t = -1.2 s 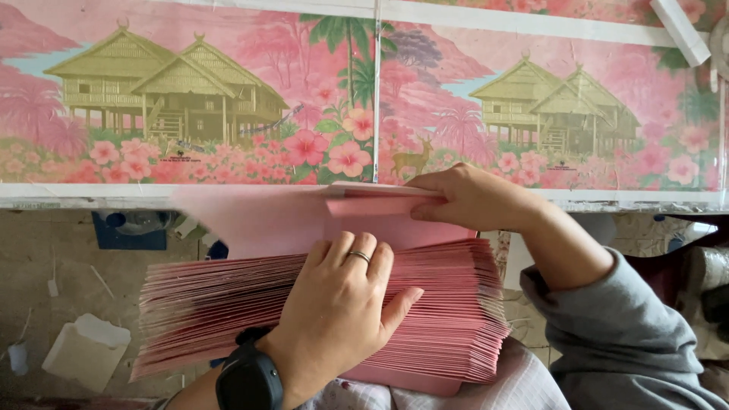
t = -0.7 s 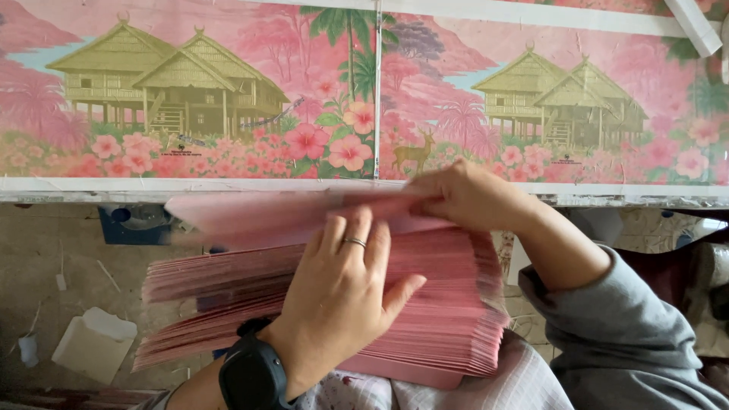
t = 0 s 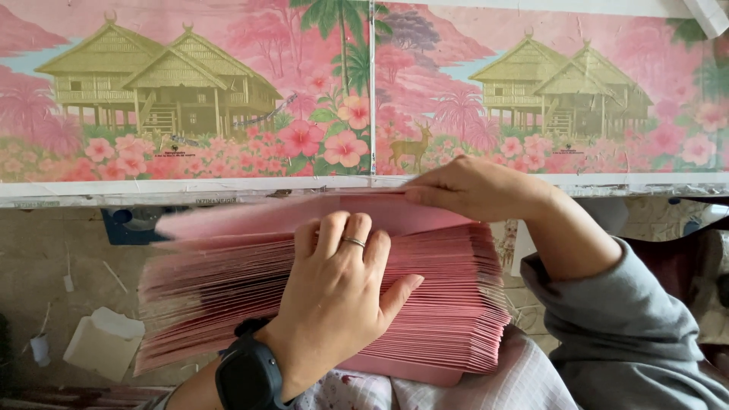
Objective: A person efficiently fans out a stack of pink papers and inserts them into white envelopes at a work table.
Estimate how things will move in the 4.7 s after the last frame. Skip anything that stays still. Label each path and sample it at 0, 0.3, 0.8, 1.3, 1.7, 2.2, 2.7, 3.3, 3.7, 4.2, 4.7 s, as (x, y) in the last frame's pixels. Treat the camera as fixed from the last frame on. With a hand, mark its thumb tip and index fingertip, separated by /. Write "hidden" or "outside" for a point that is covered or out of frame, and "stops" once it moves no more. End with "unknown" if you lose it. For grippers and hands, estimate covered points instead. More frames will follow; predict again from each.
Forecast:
left hand: (421, 277)/(373, 251) (420, 271)/(374, 208) (422, 273)/(371, 237) (420, 270)/(369, 198) (421, 280)/(372, 247) (419, 281)/(372, 233) (419, 280)/(373, 217) (424, 281)/(374, 220) (425, 291)/(380, 246) (427, 283)/(376, 256) (424, 282)/(380, 232)
right hand: (410, 196)/(396, 197) (411, 214)/(390, 219) (422, 198)/(397, 209) (420, 212)/(387, 204) (415, 201)/(399, 193) (415, 200)/(399, 193) (420, 203)/(393, 198) (414, 214)/(415, 237) (407, 196)/(400, 184) (416, 201)/(412, 191) (409, 202)/(400, 196)

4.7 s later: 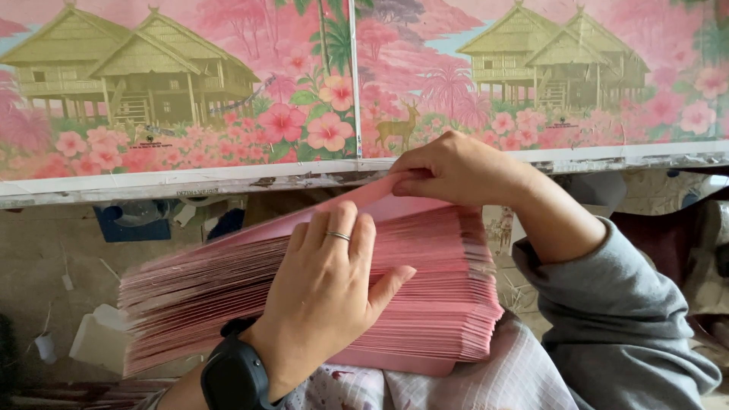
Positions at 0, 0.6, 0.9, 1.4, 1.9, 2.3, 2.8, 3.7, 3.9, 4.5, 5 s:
stack of pink folded papers: (319, 286) (313, 277) (316, 279) (315, 248) (315, 237) (309, 230) (300, 240) (294, 237) stops
left hand: (411, 269)/(365, 220) (406, 253)/(350, 188) (413, 263)/(365, 229) (397, 214)/(363, 170) (442, 292)/(405, 195) (399, 285)/(379, 216) (397, 300)/(378, 255) (384, 283)/(370, 252) (384, 284)/(367, 252) (384, 285)/(366, 244) (387, 276)/(365, 235)
right hand: (396, 188)/(388, 182) (409, 194)/(384, 198) (400, 174)/(394, 176) (403, 226)/(387, 168) (427, 202)/(418, 205) (406, 185)/(382, 154) (361, 227)/(328, 167) (352, 216)/(318, 169) (354, 213)/(316, 170) (353, 194)/(333, 174) (311, 191)/(305, 170)

